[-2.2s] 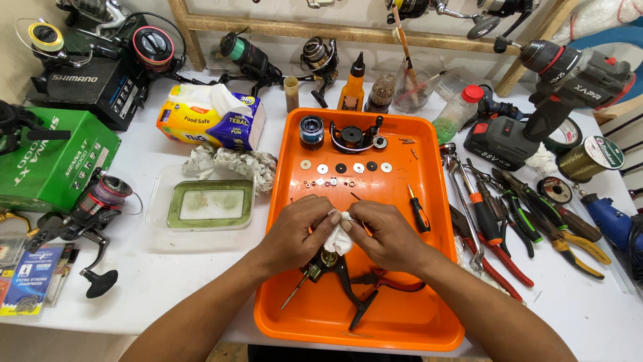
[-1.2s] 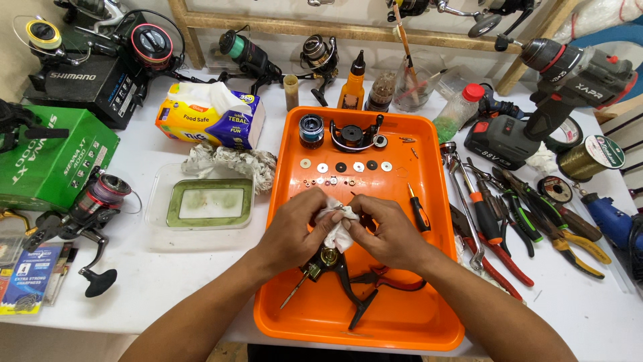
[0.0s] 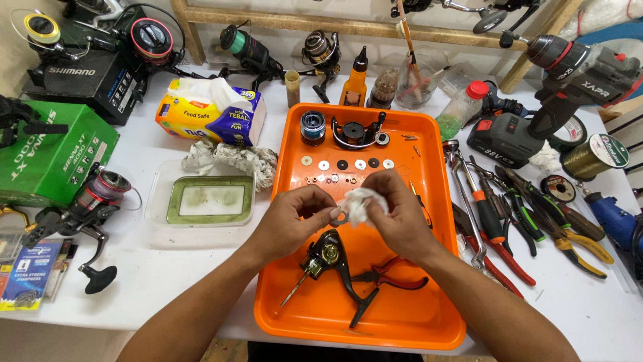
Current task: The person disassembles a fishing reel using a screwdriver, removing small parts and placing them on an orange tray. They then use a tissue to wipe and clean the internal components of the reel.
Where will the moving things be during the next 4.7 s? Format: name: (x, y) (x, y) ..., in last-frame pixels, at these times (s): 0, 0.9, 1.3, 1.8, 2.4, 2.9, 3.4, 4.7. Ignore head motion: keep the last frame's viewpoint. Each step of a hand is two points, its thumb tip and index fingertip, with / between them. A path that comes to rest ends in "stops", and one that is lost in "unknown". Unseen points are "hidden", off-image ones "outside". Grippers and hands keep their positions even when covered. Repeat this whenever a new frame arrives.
crumpled white tissue: (362, 204) (368, 234) stops
small flat metal ring plate: (341, 215) (347, 209) (349, 208) (331, 200) (336, 196) (337, 196) (337, 197) (334, 205)
yellow utility knife: hidden hidden hidden hidden hidden (478, 188) (478, 188) (382, 209)
large black and orange screwdriver: (481, 205) (481, 205) (481, 205) (481, 205) (492, 225) (499, 207) hidden (511, 219)
left hand: (339, 212)/(338, 211) (339, 217)/(343, 207) (338, 214)/(348, 206) (331, 204)/(333, 199) (331, 197)/(329, 196) (332, 200)/(330, 198) (332, 199)/(331, 194) (331, 207)/(336, 193)
right hand: (370, 203)/(364, 190) (363, 200)/(353, 216) (357, 207)/(359, 222) (377, 179)/(385, 197) (478, 197)/(487, 198) (497, 191)/(504, 193) (477, 196)/(489, 195) (372, 213)/(364, 195)

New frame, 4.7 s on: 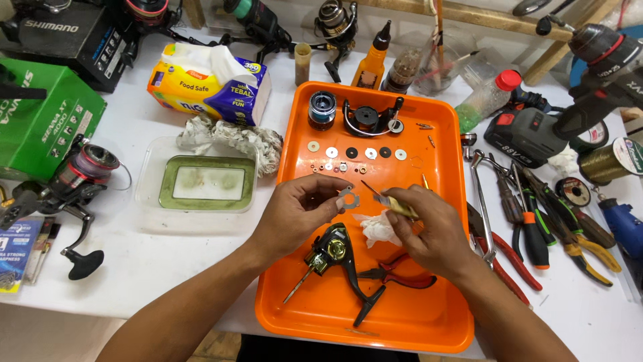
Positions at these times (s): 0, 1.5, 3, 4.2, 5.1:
yellow utility knife: (400, 207) (386, 211) (390, 221) (385, 217) (393, 213)
left hand: (344, 201)/(350, 186) (349, 205)/(340, 199) (356, 212)/(358, 199) (353, 209)/(355, 199) (351, 207)/(354, 196)
right hand: (388, 211)/(381, 191) (377, 214)/(381, 204) (377, 230)/(382, 208) (375, 222)/(390, 214) (382, 217)/(386, 200)

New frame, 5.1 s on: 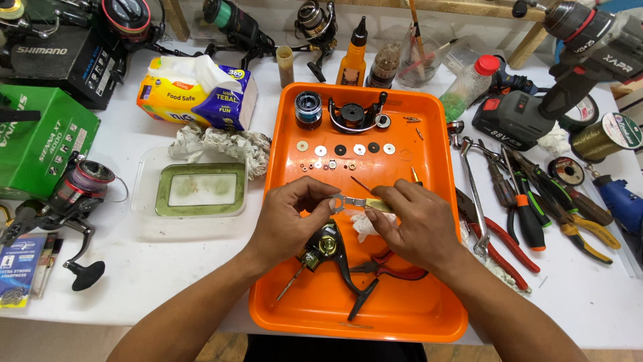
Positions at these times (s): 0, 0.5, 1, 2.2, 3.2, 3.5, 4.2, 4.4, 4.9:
small flat metal ring plate: (338, 202) (342, 209) (345, 214) stops
left hand: (335, 202)/(338, 191) (341, 208)/(344, 199) (344, 212)/(348, 206) stops
right hand: (367, 210)/(371, 194) (370, 209)/(354, 198) (358, 213)/(360, 220) (356, 215)/(369, 233) (357, 214)/(370, 233) (356, 215)/(369, 233) (363, 210)/(369, 218) (357, 218)/(367, 216) (363, 210)/(369, 212)

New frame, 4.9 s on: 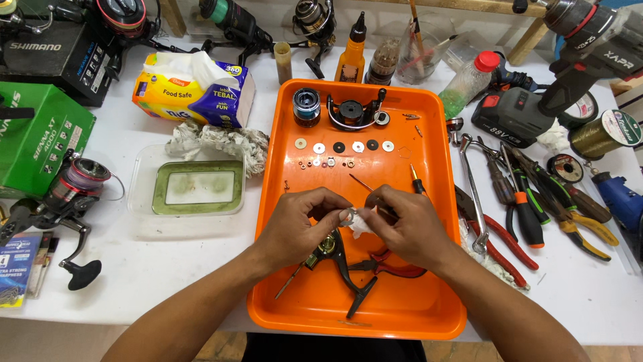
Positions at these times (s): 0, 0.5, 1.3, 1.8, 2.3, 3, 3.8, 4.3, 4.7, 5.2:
yellow utility knife: (385, 212) (360, 215) stops
right hand: (362, 208)/(368, 210) (359, 210)/(370, 234) (357, 211)/(372, 237) stops

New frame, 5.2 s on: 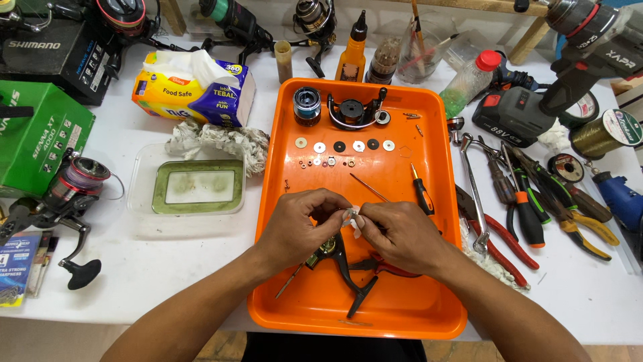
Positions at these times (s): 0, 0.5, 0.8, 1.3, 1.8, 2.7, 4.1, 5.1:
yellow utility knife: (360, 213) (360, 213) (375, 214) (384, 213) (386, 207) (392, 210) stops
right hand: (356, 211)/(374, 236) (355, 211)/(373, 236) (361, 208)/(375, 230) (360, 208)/(370, 211) (362, 210)/(353, 196) (360, 209)/(347, 192) stops

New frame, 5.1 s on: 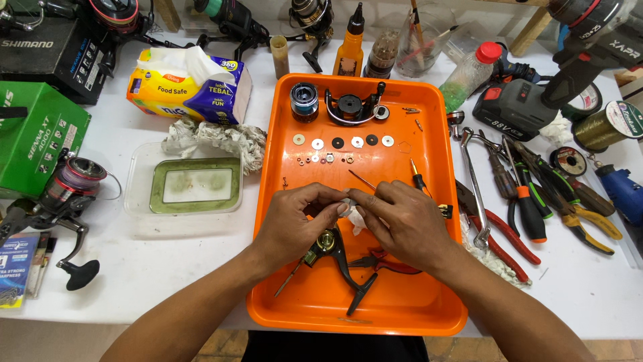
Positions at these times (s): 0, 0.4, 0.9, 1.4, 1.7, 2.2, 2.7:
yellow utility knife: (394, 206) (394, 207) (394, 206) (394, 207) (395, 207) (385, 197) (379, 214)
left hand: (342, 206)/(345, 196) (342, 206)/(345, 198) (341, 206)/(346, 197) (341, 206)/(346, 197) (343, 206)/(346, 198) (344, 205)/(351, 196) (351, 217)/(354, 205)
right hand: (363, 207)/(345, 191) (363, 208)/(346, 192) (362, 209)/(346, 192) (361, 209)/(346, 194) (363, 208)/(346, 194) (363, 201)/(358, 184) (367, 213)/(359, 215)

